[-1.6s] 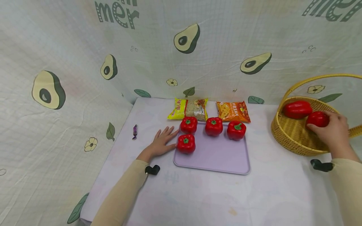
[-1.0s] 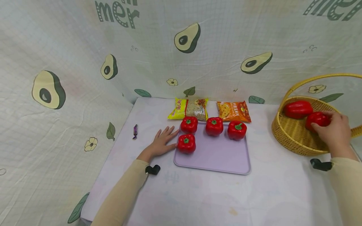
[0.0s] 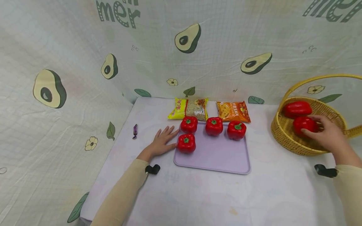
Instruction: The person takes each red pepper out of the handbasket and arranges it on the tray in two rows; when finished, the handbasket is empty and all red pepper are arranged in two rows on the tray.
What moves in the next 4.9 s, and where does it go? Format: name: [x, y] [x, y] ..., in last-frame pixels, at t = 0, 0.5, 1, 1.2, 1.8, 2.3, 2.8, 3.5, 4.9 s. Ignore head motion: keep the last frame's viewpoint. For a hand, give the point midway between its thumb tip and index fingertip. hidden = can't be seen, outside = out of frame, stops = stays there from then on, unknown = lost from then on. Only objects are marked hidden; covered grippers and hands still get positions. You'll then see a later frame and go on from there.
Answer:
right hand: [313, 123] [315, 124] [316, 124] [316, 123] [318, 121] [309, 124] [310, 123] [306, 123] [302, 125]

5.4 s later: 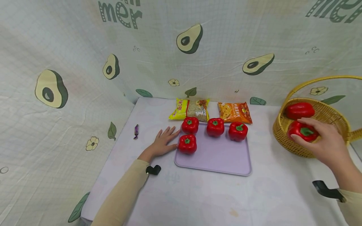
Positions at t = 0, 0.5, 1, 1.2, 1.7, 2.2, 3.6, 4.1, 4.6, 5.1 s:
red bell pepper: [303, 132] [293, 134] [279, 139] [275, 140] [264, 144] [253, 147] [220, 146] [214, 146] stops
right hand: [301, 129] [290, 134] [276, 140] [271, 141] [260, 145] [248, 148] [216, 148] [211, 148] stops

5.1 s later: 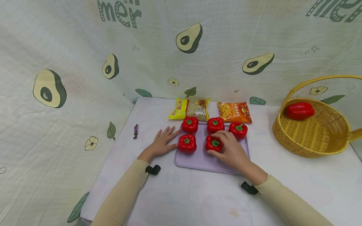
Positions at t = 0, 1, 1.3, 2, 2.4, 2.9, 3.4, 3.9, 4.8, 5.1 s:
right hand: [212, 146] [225, 144] [233, 143] [253, 139] [266, 133] [283, 126] [300, 119] [313, 112] [314, 102] [311, 104]

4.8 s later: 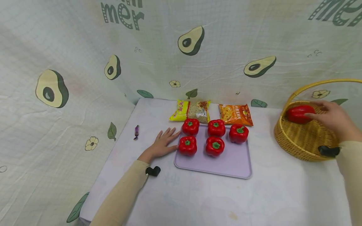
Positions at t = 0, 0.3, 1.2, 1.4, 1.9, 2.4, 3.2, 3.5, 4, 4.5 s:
red bell pepper: [301, 114] [301, 114] [299, 117] [299, 118] [301, 120] [302, 120] [303, 122] [303, 122] [306, 123] [309, 124]
right hand: [316, 106] [313, 108] [311, 116] [310, 115] [311, 115] [311, 114] [310, 115] [310, 115] [310, 117] [312, 118]

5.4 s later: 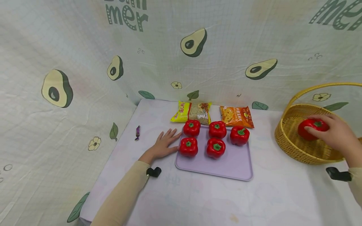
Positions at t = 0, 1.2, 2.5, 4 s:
red bell pepper: [313, 129] [306, 135] [274, 149] [241, 152]
right hand: [315, 123] [309, 131] [271, 148] [239, 152]

